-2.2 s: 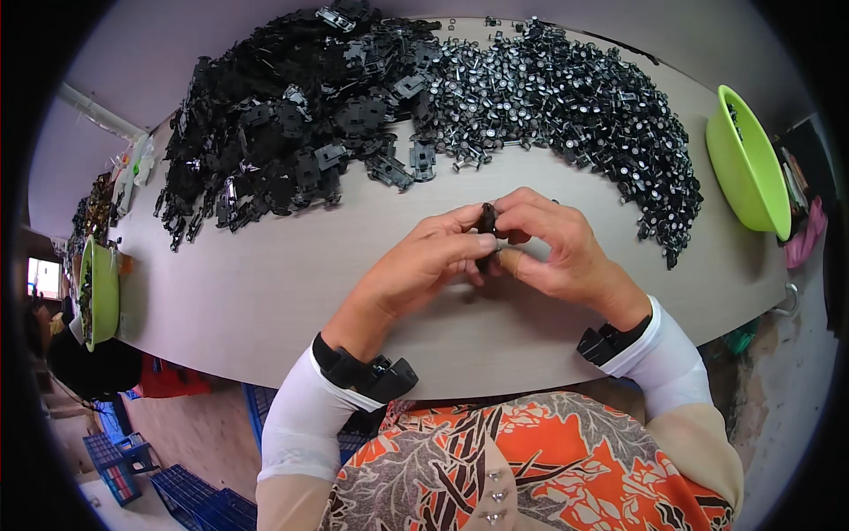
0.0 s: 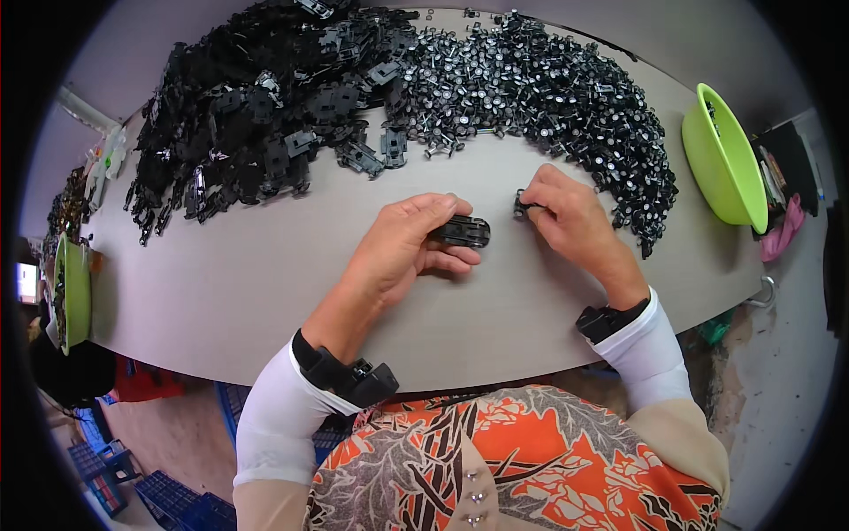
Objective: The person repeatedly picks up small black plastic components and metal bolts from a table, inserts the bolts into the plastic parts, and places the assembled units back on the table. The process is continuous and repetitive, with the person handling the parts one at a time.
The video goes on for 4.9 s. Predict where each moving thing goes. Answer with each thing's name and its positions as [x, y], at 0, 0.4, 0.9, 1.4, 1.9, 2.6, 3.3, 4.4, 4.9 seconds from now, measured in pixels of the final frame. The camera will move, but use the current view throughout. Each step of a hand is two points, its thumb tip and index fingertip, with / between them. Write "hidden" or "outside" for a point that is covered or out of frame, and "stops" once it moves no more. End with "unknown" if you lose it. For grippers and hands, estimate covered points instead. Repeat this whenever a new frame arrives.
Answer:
black plastic toy car chassis: [460, 232] [461, 235] [460, 246] [347, 352] [341, 329] [449, 241] [304, 408] hidden hidden
black plastic toy car chassis: [394, 146] [394, 146] [394, 146] [394, 146] [394, 146] [394, 146] [394, 146] [397, 190] [427, 205]
black gearbox with wheeled axle: [521, 204] [474, 235] [472, 244] [365, 353] [359, 324] hidden hidden hidden hidden
left hand: [449, 197]/[466, 213] [454, 206]/[482, 218] [467, 224]/[462, 247] [340, 352]/[319, 342] [325, 328]/[317, 322] [448, 231]/[448, 236] [301, 412]/[290, 395] [401, 204]/[400, 181] [444, 223]/[439, 190]
right hand: [536, 208]/[529, 201] [499, 241]/[490, 236] [490, 253]/[483, 250] [475, 247]/[469, 231] [455, 276]/[447, 256] [472, 255]/[462, 230] [505, 190]/[505, 179] [495, 207]/[485, 195] [498, 201]/[484, 181]

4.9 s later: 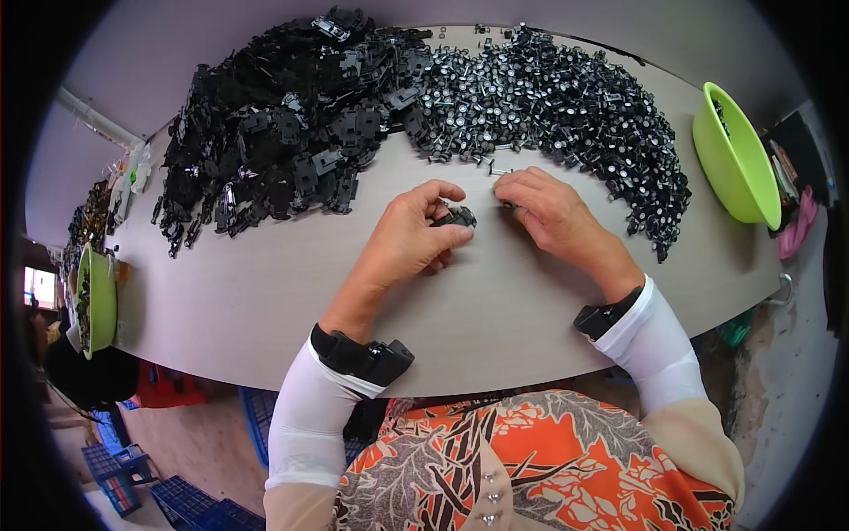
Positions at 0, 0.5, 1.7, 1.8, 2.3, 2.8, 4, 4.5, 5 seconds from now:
black plastic toy car chassis: [451, 219] [457, 235] [483, 253] [485, 253] [488, 244] [495, 252] [499, 246] [491, 250] [486, 260]
metal axle with wheels: [507, 202] [527, 229] [499, 252] [501, 254] [505, 244] [512, 253] hidden hidden hidden
black gearbox with wheeled axle: hidden hidden hidden hidden [561, 150] [568, 209] [544, 212] [502, 248] hidden
left hand: [467, 236]/[461, 204] [482, 229]/[477, 212] [479, 226]/[486, 238] [480, 226]/[486, 239] [485, 229]/[490, 231] [493, 236]/[495, 237] [474, 214]/[498, 233] [490, 230]/[501, 245] [493, 247]/[473, 256]
right hand: [518, 214]/[504, 195] [531, 242]/[525, 219] [506, 267]/[511, 253] [505, 270]/[510, 257] [564, 165]/[559, 141] [601, 195]/[595, 188] [562, 219]/[555, 213] [519, 257]/[518, 254] [502, 269]/[500, 259]

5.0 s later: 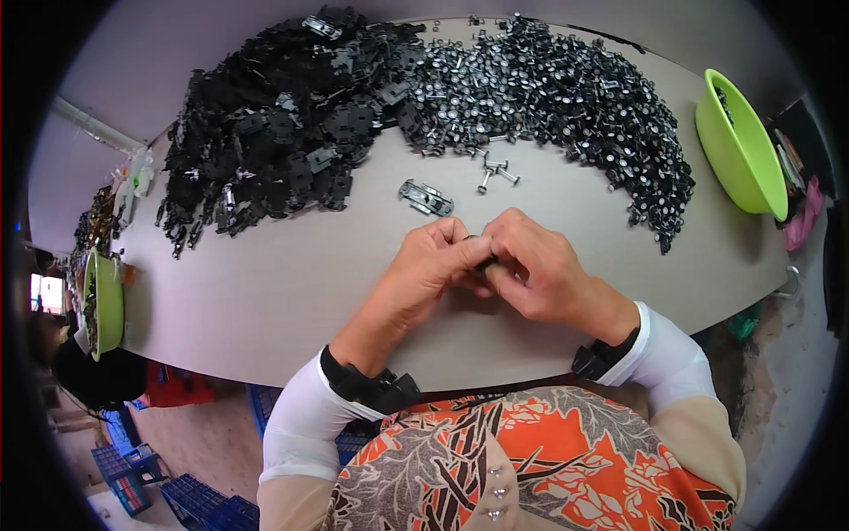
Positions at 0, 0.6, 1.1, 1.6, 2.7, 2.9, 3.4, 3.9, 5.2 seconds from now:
black plastic toy car chassis: [479, 254] [338, 407] hidden hidden hidden hidden hidden hidden hidden
black plastic toy car chassis: [426, 198] [426, 198] [432, 202] [474, 226] [484, 237] [481, 237] [490, 233] [490, 236] hidden
metal axle with wheels: [508, 175] [510, 175] [540, 203] [520, 211] [499, 236] [497, 234] hidden hidden hidden
black gearbox with wheeled axle: hidden hidden hidden hidden [570, 176] [570, 181] [503, 229] [502, 235] hidden
metal axle with wheels: hidden hidden [494, 166] [494, 166] [494, 166] [494, 166] [494, 166] [494, 166] [532, 171]
left hand: [485, 240]/[467, 250] [326, 420]/[309, 400] [423, 207]/[431, 186] [481, 228]/[474, 222] [481, 219]/[484, 227] [480, 214]/[487, 224] [475, 199]/[507, 221] [482, 219]/[486, 236] [335, 228]/[328, 223]
right hand: [496, 262]/[492, 253] [523, 189]/[514, 178] [537, 214]/[526, 192] [526, 226]/[517, 198] [577, 188]/[567, 172] [572, 185]/[564, 172] [522, 230]/[514, 224] [523, 245]/[517, 241] [542, 179]/[533, 168]

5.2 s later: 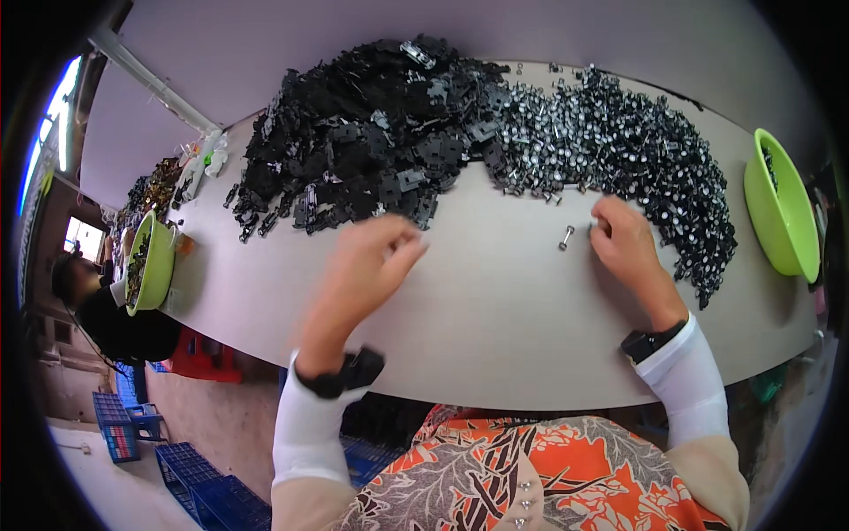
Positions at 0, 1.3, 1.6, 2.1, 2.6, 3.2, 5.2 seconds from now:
metal axle with wheels: [596, 220] [567, 265] [567, 275] [562, 281] [563, 284] [567, 285] hidden
black gearbox with wheeled axle: hidden hidden hidden hidden hidden [611, 238] [561, 274]
left hand: [419, 245]/[411, 239] [551, 252]/[550, 262] [549, 259]/[549, 267] [547, 264]/[546, 276] [549, 264]/[551, 273] [551, 266]/[556, 272] [539, 240]/[554, 262]
right hand: [603, 228]/[597, 217] [565, 283]/[567, 253] [567, 292]/[564, 261] [661, 236]/[660, 218] [668, 234]/[662, 223] [640, 247]/[639, 238] [584, 284]/[579, 278]

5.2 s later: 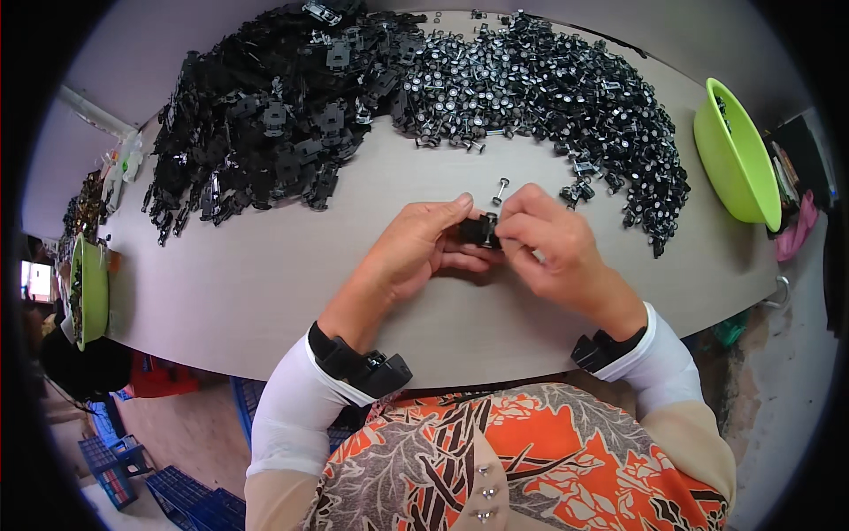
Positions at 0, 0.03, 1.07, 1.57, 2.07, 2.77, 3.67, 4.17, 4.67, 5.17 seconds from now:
black plastic toy car chassis: [475, 231] [475, 232] [455, 248] [300, 402] hidden hidden hidden hidden hidden hidden
black plastic toy car chassis: hidden hidden hidden hidden [361, 184] [445, 207] [469, 228] [477, 239] stops
metal axle with wheels: [500, 191] [500, 191] [500, 191] [504, 201] [507, 208] [488, 206] [486, 224] [494, 237] stops
black gearbox with wheeled axle: hidden hidden hidden hidden hidden hidden hidden [574, 198] [574, 198] [531, 244]
left hand: [462, 194]/[483, 217] [461, 196]/[485, 218] [478, 254]/[447, 250] [301, 410]/[280, 398] [356, 202]/[358, 179] [454, 216]/[446, 199] [470, 214]/[466, 217] [474, 229]/[474, 230] [480, 229]/[482, 224] [476, 222]/[482, 224]
right hand: [520, 240]/[513, 233] [513, 241]/[506, 235] [489, 267]/[469, 242] [502, 209]/[504, 196] [505, 216]/[508, 207] [499, 227]/[491, 195] [495, 236]/[483, 210] [506, 248]/[503, 226] [604, 201]/[599, 198] [559, 231]/[556, 225]

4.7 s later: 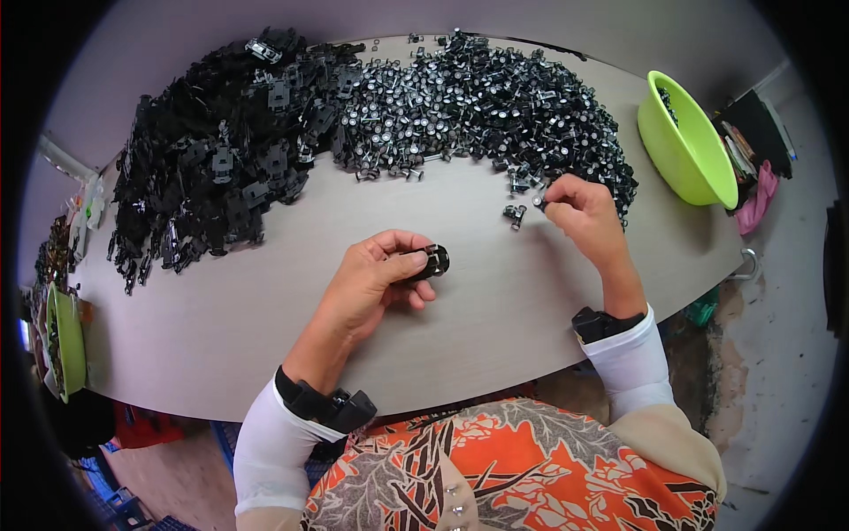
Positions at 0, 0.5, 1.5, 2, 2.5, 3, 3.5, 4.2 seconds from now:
black plastic toy car chassis: [422, 263] [422, 263] [422, 264] [405, 282] [251, 438] hidden hidden hidden
black plastic toy car chassis: hidden hidden hidden hidden hidden [255, 229] [339, 220] [382, 245]
black gearbox with wheeled axle: [515, 215] [477, 263] [429, 263] hidden hidden hidden hidden hidden
left hand: [425, 255]/[427, 249] [420, 248]/[427, 249] [419, 249]/[422, 265] [426, 288]/[403, 284] [257, 449]/[243, 440] [244, 211]/[232, 221] [329, 230]/[327, 233] [394, 241]/[384, 227]
right hand: [547, 210]/[542, 207] [504, 246]/[501, 240] [454, 270]/[448, 267] [439, 299]/[408, 280] [547, 188]/[545, 177] [500, 221]/[497, 213] [467, 189]/[457, 176] [449, 211]/[438, 197]

